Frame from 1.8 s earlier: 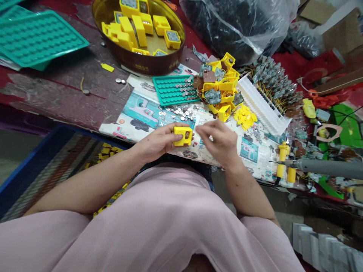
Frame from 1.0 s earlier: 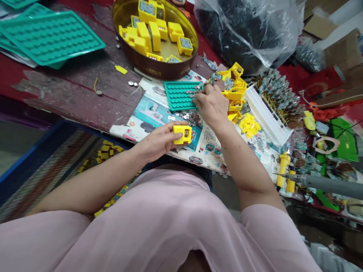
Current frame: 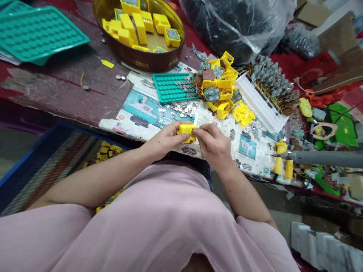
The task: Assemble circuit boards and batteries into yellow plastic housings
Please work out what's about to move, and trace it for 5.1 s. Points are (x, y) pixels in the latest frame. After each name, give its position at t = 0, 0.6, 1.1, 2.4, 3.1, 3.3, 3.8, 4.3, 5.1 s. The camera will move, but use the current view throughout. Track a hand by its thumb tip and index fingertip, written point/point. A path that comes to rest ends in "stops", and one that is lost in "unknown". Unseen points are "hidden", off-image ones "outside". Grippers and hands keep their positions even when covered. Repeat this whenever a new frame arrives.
yellow plastic housing with circuit board: (187, 133) (204, 139) (208, 149) (212, 156) (209, 162) (208, 166) (209, 143) (208, 147) (208, 165)
left hand: (195, 136)/(194, 127) (205, 136)/(209, 133) (214, 153)/(210, 142) (218, 159)/(208, 147) (201, 164)/(199, 164) (201, 168)/(201, 170) (211, 146)/(201, 135) (210, 153)/(202, 140) (203, 167)/(210, 168)
right hand: (198, 134)/(190, 132) (216, 153)/(215, 146) (213, 157)/(212, 148) (216, 165)/(219, 153) (214, 166)/(220, 159) (213, 166)/(215, 165) (211, 154)/(223, 135) (210, 149)/(212, 136) (210, 168)/(216, 163)

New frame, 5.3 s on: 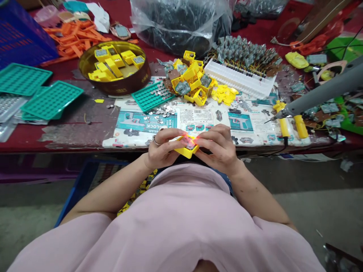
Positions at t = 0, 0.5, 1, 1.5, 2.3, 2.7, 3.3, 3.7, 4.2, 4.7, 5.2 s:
yellow plastic housing with circuit board: (187, 146) (188, 146) (187, 144) (190, 130) (192, 122) (193, 124) (197, 122) (200, 124) (203, 126) stops
small yellow battery cover: hidden hidden hidden hidden hidden (222, 98) (203, 119) (211, 119) (208, 125) (207, 126) (205, 125)
left hand: (185, 148)/(186, 148) (184, 151)/(185, 152) (182, 148)/(187, 148) (194, 126)/(189, 126) (198, 122)/(198, 117) (198, 129)/(195, 121) (204, 124)/(202, 121) (204, 127)/(203, 120) (208, 131)/(206, 124) (206, 126)/(207, 122) (203, 127)/(204, 120)
right hand: (194, 149)/(190, 143) (194, 151)/(186, 154) (195, 147)/(187, 146) (194, 141)/(199, 118) (221, 103)/(220, 103) (223, 99)/(223, 104) (208, 129)/(201, 125) (217, 131)/(208, 124) (212, 137)/(206, 132) (208, 132)/(211, 118) (203, 130)/(201, 118)

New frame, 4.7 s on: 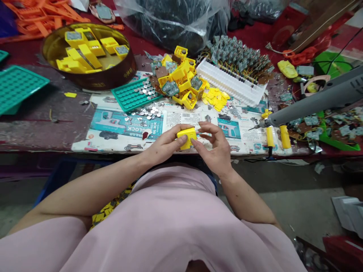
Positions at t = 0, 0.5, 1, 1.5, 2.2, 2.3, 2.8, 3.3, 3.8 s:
yellow plastic housing with circuit board: (187, 138) (187, 137) (177, 133) (181, 138) (179, 132) (179, 132) (181, 135) (178, 126) (180, 133)
small yellow battery cover: (192, 134) (191, 133) hidden hidden hidden hidden hidden hidden (184, 130)
left hand: (191, 136)/(193, 129) (188, 137)/(191, 126) (174, 145)/(174, 118) (172, 144)/(182, 122) (177, 141)/(177, 119) (178, 142)/(177, 118) (180, 144)/(180, 119) (173, 124)/(181, 117) (175, 126)/(184, 127)
right hand: (193, 141)/(197, 127) (188, 139)/(187, 125) (207, 140)/(204, 136) (203, 140)/(199, 137) (272, 137)/(280, 130) (266, 138)/(273, 129) (234, 140)/(232, 135) (213, 141)/(210, 134) (189, 140)/(186, 129)

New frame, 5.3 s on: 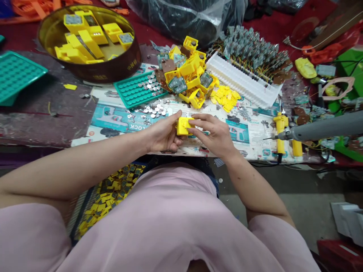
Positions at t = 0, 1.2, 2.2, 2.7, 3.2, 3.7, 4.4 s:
yellow plastic housing with circuit board: (184, 126) (192, 134) (185, 129) (207, 125) (204, 130) (206, 131) (207, 133)
left hand: (181, 112)/(190, 128) (188, 127)/(197, 134) (181, 120)/(198, 120) (186, 128)/(192, 119) (189, 133)/(194, 123) (192, 136)/(198, 126) (190, 137)/(197, 126)
right hand: (190, 130)/(188, 125) (196, 132)/(192, 124) (194, 140)/(184, 132) (213, 130)/(211, 123) (210, 133)/(212, 125) (210, 132)/(212, 126) (212, 138)/(216, 131)

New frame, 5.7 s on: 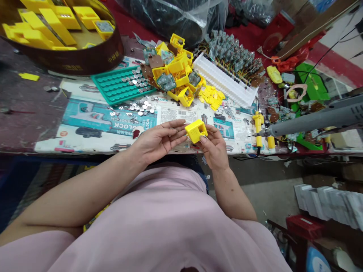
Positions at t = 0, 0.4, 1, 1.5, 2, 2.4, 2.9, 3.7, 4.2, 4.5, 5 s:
yellow plastic housing with circuit board: (196, 131) (195, 131) (205, 127) (206, 127) (185, 128) (130, 143) (118, 137) (137, 146) (133, 149) (121, 142) (115, 137)
silver button battery: hidden hidden hidden hidden hidden hidden (164, 124) (143, 142) hidden hidden hidden
left hand: (177, 133)/(184, 121) (176, 133)/(182, 122) (173, 126)/(179, 119) (162, 131)/(173, 123) (140, 126)/(150, 116) (125, 139)/(139, 133) (110, 131)/(125, 129) (132, 141)/(145, 139) (126, 147)/(143, 139) (114, 140)/(130, 132) (105, 130)/(124, 126)
right hand: (199, 137)/(203, 127) (198, 135)/(198, 125) (208, 131)/(211, 123) (209, 130)/(211, 123) (188, 132)/(192, 123) (142, 152)/(139, 142) (165, 125)/(164, 124) (148, 143)/(144, 145) (157, 133)/(150, 134) (154, 111)/(154, 112) (149, 109)/(151, 111)

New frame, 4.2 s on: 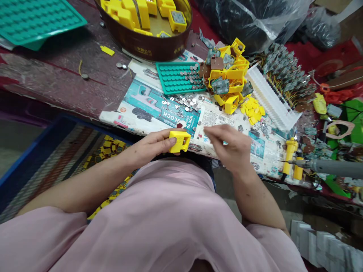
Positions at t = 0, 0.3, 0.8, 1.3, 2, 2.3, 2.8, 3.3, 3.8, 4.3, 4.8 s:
yellow plastic housing with circuit board: (180, 141) (174, 133) (169, 126) (174, 128) (169, 125) (173, 124) (193, 136) (212, 148) (215, 154) (211, 144) (210, 145)
silver button battery: hidden (198, 110) (197, 106) (179, 125) hidden hidden hidden hidden hidden hidden hidden
silver button battery: hidden hidden hidden hidden (186, 110) (191, 107) (199, 133) hidden hidden hidden hidden
left hand: (179, 139)/(188, 135) (172, 130)/(180, 125) (167, 118)/(177, 118) (173, 122)/(183, 122) (167, 119)/(175, 119) (170, 119)/(177, 121) (197, 134)/(200, 132) (215, 144)/(217, 141) (220, 154)/(220, 149) (213, 143)/(216, 142) (214, 146)/(216, 141)
right hand: (207, 134)/(199, 133) (200, 110)/(197, 111) (197, 107)/(198, 109) (184, 128)/(180, 126) (187, 110)/(186, 110) (190, 109)/(190, 111) (203, 136)/(196, 134) (224, 148)/(219, 146) (217, 153)/(223, 152) (231, 139)/(230, 137) (234, 137)/(230, 134)

